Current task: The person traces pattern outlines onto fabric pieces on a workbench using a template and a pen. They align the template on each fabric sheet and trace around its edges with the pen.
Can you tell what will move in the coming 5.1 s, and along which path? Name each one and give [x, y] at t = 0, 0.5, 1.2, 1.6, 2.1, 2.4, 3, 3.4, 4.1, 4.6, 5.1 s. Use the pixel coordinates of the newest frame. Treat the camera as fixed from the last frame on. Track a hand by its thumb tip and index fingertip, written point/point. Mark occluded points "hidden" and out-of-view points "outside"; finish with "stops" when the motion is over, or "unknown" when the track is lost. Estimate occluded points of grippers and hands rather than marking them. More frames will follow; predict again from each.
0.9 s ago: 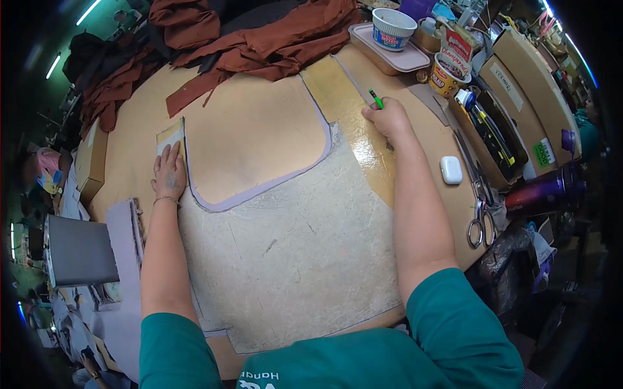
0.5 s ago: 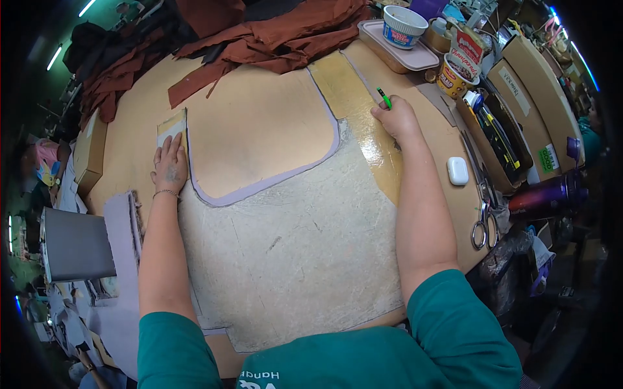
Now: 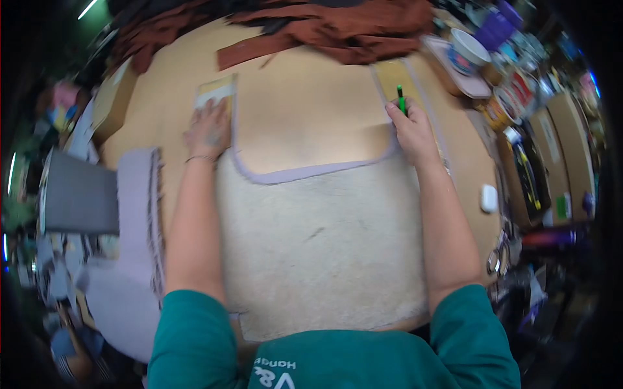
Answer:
green pen: [401, 101] [249, 74] [265, 170] [403, 112] [374, 45] [379, 46] [240, 76] [242, 177] [385, 64] [388, 40] [410, 48]
right hand: [384, 107]/[387, 111] [239, 72]/[244, 76] [258, 183]/[260, 174] [395, 111]/[398, 113] [365, 45]/[369, 45] [373, 42]/[375, 44] [231, 77]/[236, 79] [235, 181]/[235, 175] [376, 63]/[379, 66] [382, 34]/[380, 40] [403, 43]/[406, 48]

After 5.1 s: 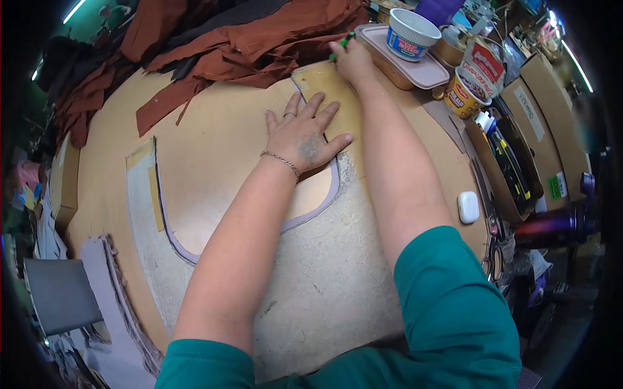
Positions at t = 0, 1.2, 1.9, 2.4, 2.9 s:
green pen: [341, 47] [374, 75] [462, 298] [458, 256] [448, 299]
grey U-shaped template with yellow tape: [307, 284] [307, 284] [307, 284] [283, 269] [287, 295]
left hand: [352, 142]/[332, 104] [359, 158]/[333, 105] [353, 152]/[335, 103] [151, 293]/[137, 276] [176, 363]/[178, 363]
right hand: [330, 43]/[336, 48] [366, 72]/[364, 77] [455, 294]/[458, 286] [455, 265]/[454, 255] [431, 312]/[445, 294]

